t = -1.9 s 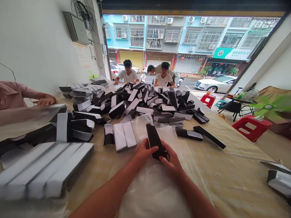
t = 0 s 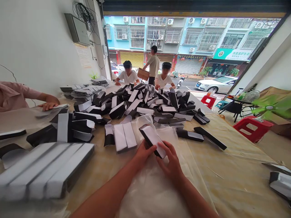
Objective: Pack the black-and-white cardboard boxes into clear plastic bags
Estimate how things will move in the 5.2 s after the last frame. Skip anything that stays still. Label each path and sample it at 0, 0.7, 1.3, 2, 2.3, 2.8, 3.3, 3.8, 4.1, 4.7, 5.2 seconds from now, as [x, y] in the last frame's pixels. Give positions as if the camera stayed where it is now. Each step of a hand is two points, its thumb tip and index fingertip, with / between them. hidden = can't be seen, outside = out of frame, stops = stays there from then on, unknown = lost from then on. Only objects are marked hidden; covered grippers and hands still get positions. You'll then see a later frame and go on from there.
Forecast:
black-and-white cardboard box: [153, 140] [153, 140] [154, 141] [156, 146] [156, 148] [157, 147] [155, 142] [157, 146] [158, 143] [155, 142] [168, 135]
left hand: [156, 146]/[153, 139] [155, 144]/[153, 139] [152, 139]/[157, 141] [153, 142]/[160, 146] [153, 142]/[163, 148] [154, 143]/[160, 147] [154, 140]/[157, 141] [154, 137]/[160, 144] [157, 138]/[158, 141] [160, 141]/[154, 140] [167, 196]/[153, 184]
right hand: [159, 156]/[159, 144] [158, 156]/[161, 141] [158, 160]/[159, 142] [165, 151]/[166, 138] [168, 149]/[169, 136] [173, 149]/[174, 137] [171, 152]/[171, 139] [178, 148]/[174, 138] [175, 149]/[174, 140] [160, 155]/[167, 146] [177, 144]/[180, 142]

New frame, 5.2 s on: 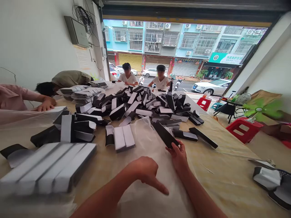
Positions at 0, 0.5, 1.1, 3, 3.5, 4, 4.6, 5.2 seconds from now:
black-and-white cardboard box: [165, 135] [159, 140] [164, 154] hidden [134, 130] stops
clear plastic bag: [143, 156] [138, 154] [142, 155] [136, 143] [134, 141] [135, 149] [138, 149] [138, 149]
left hand: [164, 188]/[151, 179] [148, 158]/[147, 159] [148, 156]/[148, 156] [156, 158]/[158, 159] [150, 156]/[153, 155] [146, 174]/[148, 177] [161, 161]/[158, 144] [167, 175]/[163, 148]
right hand: [173, 143]/[176, 141] [171, 144]/[172, 139] [178, 154]/[176, 146] unknown

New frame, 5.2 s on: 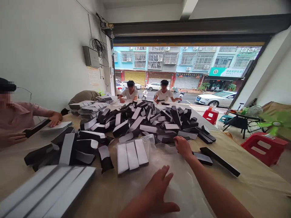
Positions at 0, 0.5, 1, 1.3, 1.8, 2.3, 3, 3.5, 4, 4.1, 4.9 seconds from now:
black cardboard box piece with white flap: hidden hidden hidden [166, 140] [173, 131] [157, 161] [157, 161] [157, 161] [158, 161] [158, 162] [160, 161]
black-and-white cardboard box piece: hidden hidden hidden hidden hidden [178, 143] [169, 143] [179, 159] [172, 164] [171, 163] [169, 160]
left hand: [181, 217]/[173, 175] outside/[178, 188] [170, 187]/[171, 177] [172, 191]/[173, 180] [179, 210]/[178, 182] [152, 158]/[164, 166] [151, 158]/[163, 166] [152, 158]/[163, 165] [164, 169]/[166, 170] [165, 170]/[166, 170] [158, 162]/[165, 163]
right hand: [175, 141]/[172, 139] [171, 143]/[166, 139] [174, 143]/[169, 139] [173, 141]/[168, 140] [174, 133]/[173, 132] [162, 149]/[160, 151] [177, 142]/[173, 141] [190, 161]/[190, 162] [178, 162]/[175, 157] [177, 163]/[175, 155] [178, 163]/[171, 156]

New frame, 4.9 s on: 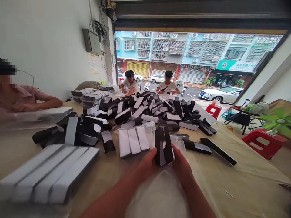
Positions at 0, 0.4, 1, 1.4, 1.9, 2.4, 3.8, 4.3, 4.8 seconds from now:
left hand: [157, 147]/[164, 149] [162, 153]/[163, 148] [162, 153]/[162, 147] [162, 153]/[163, 148] [162, 152]/[164, 147] stops
right hand: [177, 149]/[170, 142] [173, 151]/[168, 147] [170, 154]/[172, 150] [169, 154]/[172, 150] [168, 154]/[170, 144] [166, 154]/[169, 143] [163, 156]/[168, 144] stops

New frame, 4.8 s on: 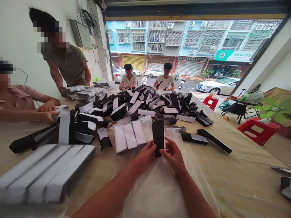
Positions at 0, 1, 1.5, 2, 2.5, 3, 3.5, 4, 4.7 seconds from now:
black cardboard box piece with white flap: [158, 137] [161, 142] [166, 146] [166, 148] [166, 149] [167, 149] [166, 149] [164, 148] [163, 148]
black-and-white cardboard box piece: [161, 137] [163, 141] [167, 146] [167, 147] [167, 149] [167, 149] [167, 149] [165, 148] [164, 150]
left hand: [157, 144]/[158, 141] [162, 149]/[159, 145] [163, 153]/[162, 146] [165, 156]/[164, 148] [166, 158]/[164, 148] [166, 158]/[164, 148] [165, 155]/[164, 148] [162, 150]/[163, 148] [155, 142]/[162, 146]
right hand: [160, 149]/[164, 138] [167, 143]/[167, 141] [174, 137]/[178, 129] [174, 136]/[176, 132] [174, 136]/[176, 133] [173, 136]/[176, 133] [172, 136]/[175, 134] [177, 134]/[174, 136] [176, 152]/[167, 137]

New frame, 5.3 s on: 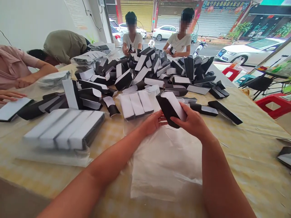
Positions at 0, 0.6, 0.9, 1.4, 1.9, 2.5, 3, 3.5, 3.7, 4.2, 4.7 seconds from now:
black cardboard box piece with white flap: [170, 110] [167, 108] [166, 110] [162, 113] [167, 119] [170, 123] [169, 124] [168, 121] [168, 121] [166, 117] [163, 114]
black-and-white cardboard box piece: [173, 108] [171, 106] [168, 109] [165, 111] [170, 118] [172, 123] [172, 124] [171, 121] [170, 120] [169, 117] [166, 114]
left hand: [162, 109]/[167, 114] [165, 115]/[165, 111] [167, 116]/[167, 111] [169, 120]/[169, 112] [172, 128]/[174, 118] [174, 134]/[175, 124] [173, 134]/[174, 124] [172, 130]/[172, 122] [172, 130]/[173, 121] [171, 125]/[172, 118] [169, 120]/[170, 114]
right hand: [171, 117]/[174, 102] [167, 111]/[170, 103] [170, 107]/[168, 106] [166, 110]/[166, 108] [168, 107]/[172, 102] [172, 105]/[174, 101] [172, 106]/[173, 102] [168, 110]/[170, 103] [167, 110]/[168, 105] [165, 112]/[166, 108] [165, 113]/[167, 108]

